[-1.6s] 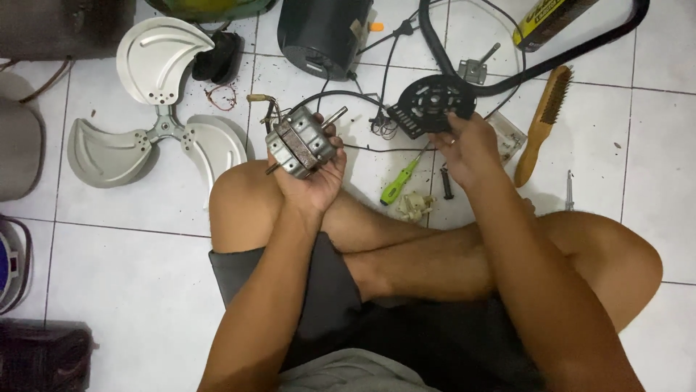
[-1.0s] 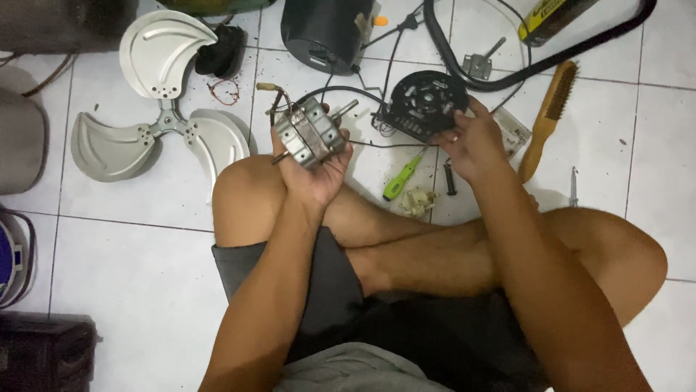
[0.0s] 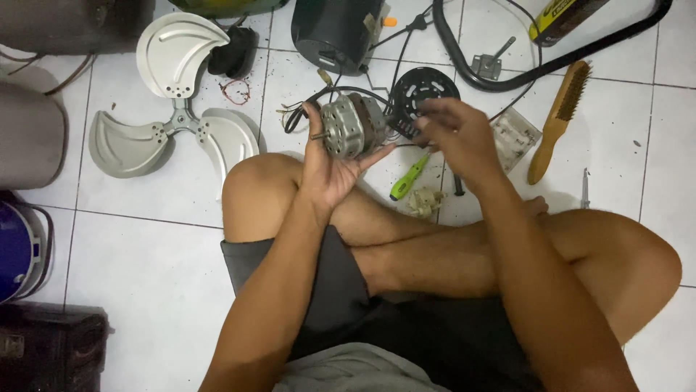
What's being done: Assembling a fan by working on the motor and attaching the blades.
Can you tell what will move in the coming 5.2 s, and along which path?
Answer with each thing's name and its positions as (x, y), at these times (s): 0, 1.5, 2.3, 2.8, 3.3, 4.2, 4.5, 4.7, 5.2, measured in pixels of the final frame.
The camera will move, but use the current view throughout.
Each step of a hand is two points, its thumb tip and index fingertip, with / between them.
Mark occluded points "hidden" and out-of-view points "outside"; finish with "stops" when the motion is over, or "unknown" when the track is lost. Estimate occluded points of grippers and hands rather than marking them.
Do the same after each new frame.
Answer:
silver fan motor: (353, 125) (357, 155) (394, 140) (388, 143) (385, 139) (344, 133) (320, 147) (324, 150) (349, 149)
left hand: (305, 95)/(362, 101) (339, 103)/(368, 115) (373, 113)/(377, 135) (405, 129)/(380, 114) (374, 107)/(374, 120) (313, 101)/(350, 110) (307, 135)/(352, 117) (308, 126)/(359, 120) (324, 115)/(365, 123)
right hand: (421, 122)/(423, 105) (390, 151)/(386, 116) (373, 151)/(386, 130) (385, 140)/(394, 131) (406, 122)/(402, 131) (394, 146)/(384, 129) (416, 128)/(398, 115) (407, 140)/(389, 124) (399, 143)/(391, 121)

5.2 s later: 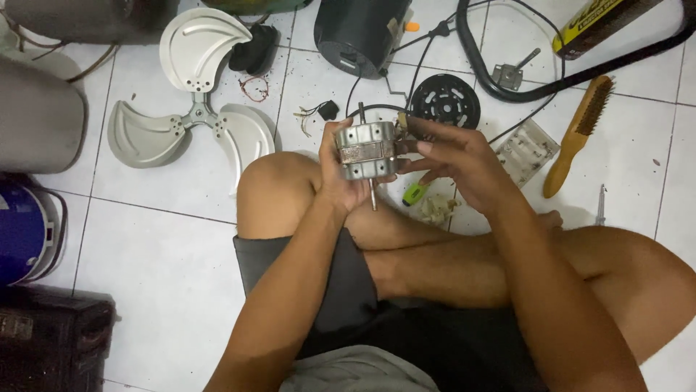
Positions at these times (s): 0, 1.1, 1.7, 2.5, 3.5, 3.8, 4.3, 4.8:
silver fan motor: (367, 150) (365, 142) (382, 144) (384, 131) (392, 130) (394, 132) stops
metal mounting bracket with rod: (507, 75) (507, 75) (517, 76) (443, 109) (395, 140) (397, 143) stops
left hand: (344, 116)/(384, 126) (338, 97)/(375, 115) (359, 114)/(390, 118) (351, 91)/(384, 104) (402, 130)/(392, 110) (408, 140)/(395, 110) (406, 137)/(398, 115) (402, 138)/(400, 116)
right hand: (420, 147)/(411, 124) (490, 114)/(487, 105) (519, 78)/(521, 72) (473, 105)/(471, 98) (418, 147)/(424, 136) (420, 149)/(424, 138) (413, 151)/(425, 125) (422, 147)/(429, 118)

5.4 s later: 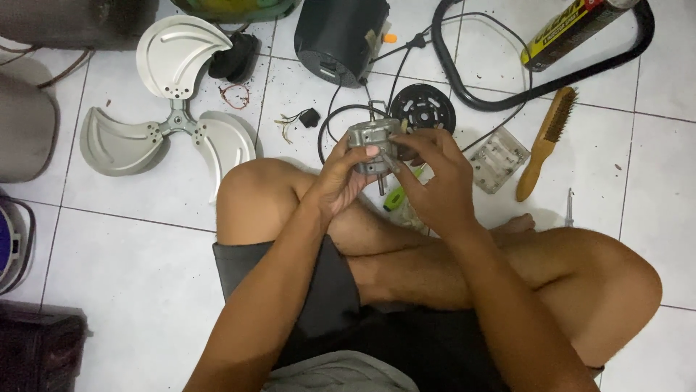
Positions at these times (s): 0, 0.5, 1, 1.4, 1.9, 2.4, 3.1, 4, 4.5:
right hand: (396, 159)/(395, 135) (392, 160)/(404, 130) (389, 161)/(405, 131) (390, 163)/(402, 134) (393, 162)/(404, 132) (387, 160)/(400, 131) (393, 160)/(405, 131) (508, 148)/(497, 141) (488, 164)/(474, 157)

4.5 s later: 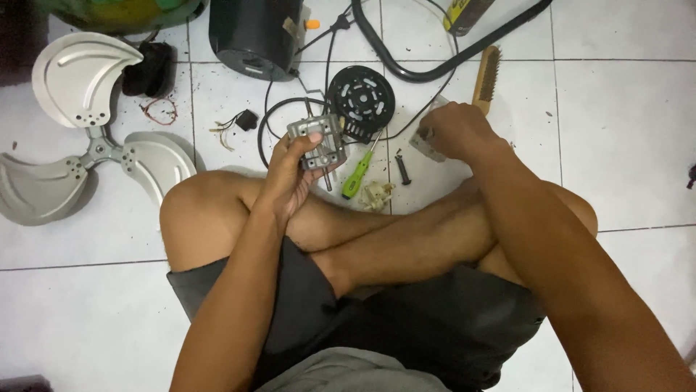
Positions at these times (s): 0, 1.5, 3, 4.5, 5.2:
metal mounting bracket with rod: (320, 148) (322, 151) (333, 162) stops
left hand: (317, 133)/(317, 125) (323, 138)/(317, 129) (340, 148)/(327, 130) (339, 146)/(319, 129) (340, 154)/(316, 129)
right hand: (438, 136)/(424, 131) (408, 110)/(396, 96) (355, 143)/(349, 134) (345, 140)/(349, 131) (346, 143)/(348, 138)

